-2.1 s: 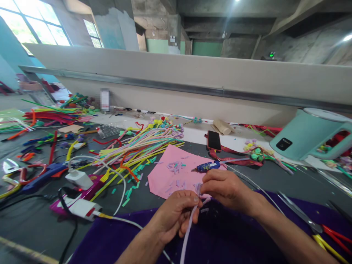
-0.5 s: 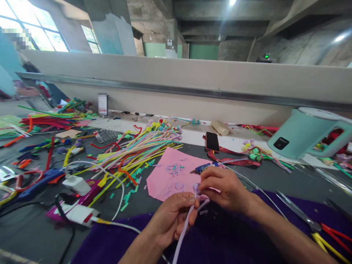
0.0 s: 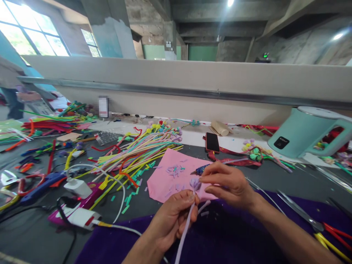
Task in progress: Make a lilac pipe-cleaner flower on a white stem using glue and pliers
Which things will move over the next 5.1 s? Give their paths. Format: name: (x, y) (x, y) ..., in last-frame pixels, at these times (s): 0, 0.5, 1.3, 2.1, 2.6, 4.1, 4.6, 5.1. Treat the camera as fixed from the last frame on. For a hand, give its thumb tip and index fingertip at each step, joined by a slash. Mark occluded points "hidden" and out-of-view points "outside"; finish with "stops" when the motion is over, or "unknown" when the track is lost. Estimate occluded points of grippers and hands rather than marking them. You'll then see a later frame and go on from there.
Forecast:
lilac pipe-cleaner flower with stem: (195, 188) (188, 188) (192, 187) (192, 187) (180, 178) (172, 177) (170, 175) (166, 174)
blue hot glue gun: (205, 169) (205, 169) (205, 169) (205, 169) (205, 169) (211, 164) (215, 154) (204, 176)
left hand: (195, 197)/(198, 202) (195, 195)/(196, 195) (196, 195)/(197, 198) (194, 196)/(198, 200) (185, 188)/(187, 190) (176, 183)/(174, 189) (171, 181)/(174, 182) (169, 180)/(171, 180)
right hand: (208, 190)/(201, 183) (198, 196)/(200, 195) (200, 191)/(203, 195) (203, 189)/(204, 195) (194, 191)/(199, 201) (216, 170)/(215, 175) (212, 171)/(211, 161) (205, 198)/(199, 190)

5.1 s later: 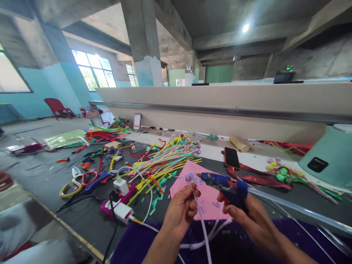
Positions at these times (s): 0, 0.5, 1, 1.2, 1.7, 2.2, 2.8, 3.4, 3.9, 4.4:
lilac pipe-cleaner flower with stem: (191, 181) (191, 181) (192, 182) (193, 183) (191, 182) (192, 182) (195, 183) (208, 195) (197, 191) (197, 190)
blue hot glue gun: (227, 186) (220, 195) (219, 195) (219, 196) (218, 196) (219, 194) (227, 177) (227, 184) (230, 183) (230, 183)
left hand: (193, 187)/(195, 187) (194, 187)/(196, 190) (196, 187)/(197, 191) (197, 188)/(198, 192) (195, 187)/(197, 192) (194, 187)/(197, 191) (197, 188)/(200, 191) (208, 202)/(213, 209) (197, 199)/(203, 208) (197, 197)/(203, 206)
right hand: (228, 207)/(221, 199) (223, 212)/(219, 209) (222, 211)/(220, 210) (222, 211)/(220, 206) (222, 212)/(220, 208) (222, 211)/(220, 209) (229, 180)/(230, 186) (236, 191)/(241, 192) (170, 189)/(165, 191) (172, 187)/(170, 191)

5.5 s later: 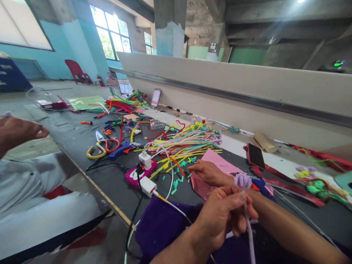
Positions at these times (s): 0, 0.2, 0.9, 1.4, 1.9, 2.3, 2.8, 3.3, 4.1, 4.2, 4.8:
lilac pipe-cleaner flower with stem: (243, 185) (242, 184) (244, 184) (243, 183) (245, 184) (247, 185) (249, 186) (248, 192) (254, 201) stops
short lilac pipe-cleaner piece: hidden hidden (249, 199) (252, 196) (255, 198) (258, 200) (257, 196) hidden hidden hidden hidden
left hand: (246, 193)/(250, 203) (243, 191)/(248, 200) (246, 190)/(247, 194) (250, 192)/(248, 198) (251, 193)/(251, 207) (252, 194)/(253, 208) (250, 195)/(250, 205) (245, 195)/(249, 203) (249, 205)/(256, 215) (249, 205)/(257, 217) (250, 207)/(257, 220)
right hand: (197, 172)/(188, 172) (200, 170)/(195, 171) (257, 202)/(256, 206) (257, 200)/(257, 204) (262, 199)/(259, 202) (263, 198)/(259, 203) (265, 203)/(258, 201) (274, 194)/(272, 196) (271, 207)/(264, 207) (271, 208)/(264, 208) (270, 209)/(262, 209)

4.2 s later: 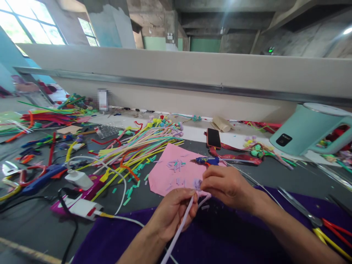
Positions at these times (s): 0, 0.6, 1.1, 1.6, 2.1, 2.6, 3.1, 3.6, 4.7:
lilac pipe-cleaner flower with stem: (197, 188) (198, 189) (197, 189) (196, 190) (190, 180) (191, 181) (192, 182) (192, 182) (180, 174)
left hand: (193, 193)/(198, 202) (195, 194)/(199, 205) (194, 195)/(197, 206) (195, 195)/(198, 205) (191, 184)/(194, 193) (193, 186)/(196, 196) (195, 188)/(197, 199) (194, 187)/(197, 200) (185, 183)/(187, 186)
right hand: (207, 189)/(201, 192) (206, 191)/(201, 193) (207, 190)/(201, 192) (205, 189)/(200, 192) (209, 178)/(207, 179) (197, 184)/(199, 187) (199, 184)/(200, 189) (199, 184)/(201, 190) (186, 200)/(190, 211)

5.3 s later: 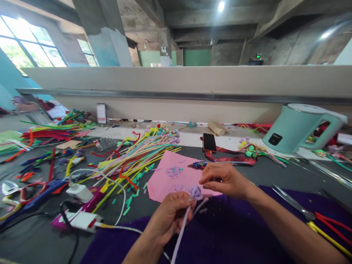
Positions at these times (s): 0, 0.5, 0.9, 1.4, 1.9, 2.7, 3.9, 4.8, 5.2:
lilac pipe-cleaner flower with stem: (195, 195) (201, 204) (202, 205) (201, 205) (173, 180) (173, 179) (174, 182) (197, 200) (196, 200)
left hand: (192, 199)/(193, 206) (197, 208)/(199, 216) (197, 210)/(199, 217) (197, 208)/(198, 216) (175, 188)/(178, 188) (175, 186)/(181, 183) (177, 186)/(178, 187) (197, 207)/(198, 211) (195, 205)/(194, 212)
right hand: (205, 186)/(201, 186) (206, 196)/(200, 197) (208, 199)/(201, 202) (206, 196)/(198, 196) (182, 207)/(185, 215) (181, 205)/(185, 211) (183, 208)/(186, 215) (195, 213)/(187, 202) (196, 203)/(191, 200)

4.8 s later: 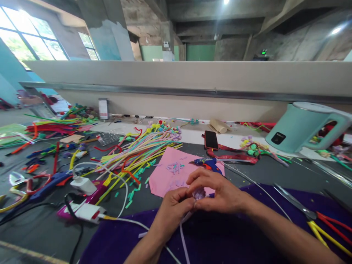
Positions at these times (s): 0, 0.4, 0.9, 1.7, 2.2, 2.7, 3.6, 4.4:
lilac pipe-cleaner flower with stem: (198, 195) (197, 195) (192, 187) (178, 180) (197, 192) (197, 196) (182, 176) (178, 175)
left hand: (198, 202)/(199, 206) (196, 200)/(195, 207) (191, 192)/(190, 201) (181, 184)/(182, 190) (193, 198)/(189, 205) (194, 200)/(189, 206) (184, 182)/(188, 183) (180, 181)/(185, 180)
right hand: (196, 208)/(188, 197) (197, 199)/(192, 195) (203, 187)/(191, 169) (194, 177)/(198, 192) (198, 187)/(196, 186) (199, 190)/(196, 188) (183, 195)/(188, 202) (183, 194)/(185, 202)

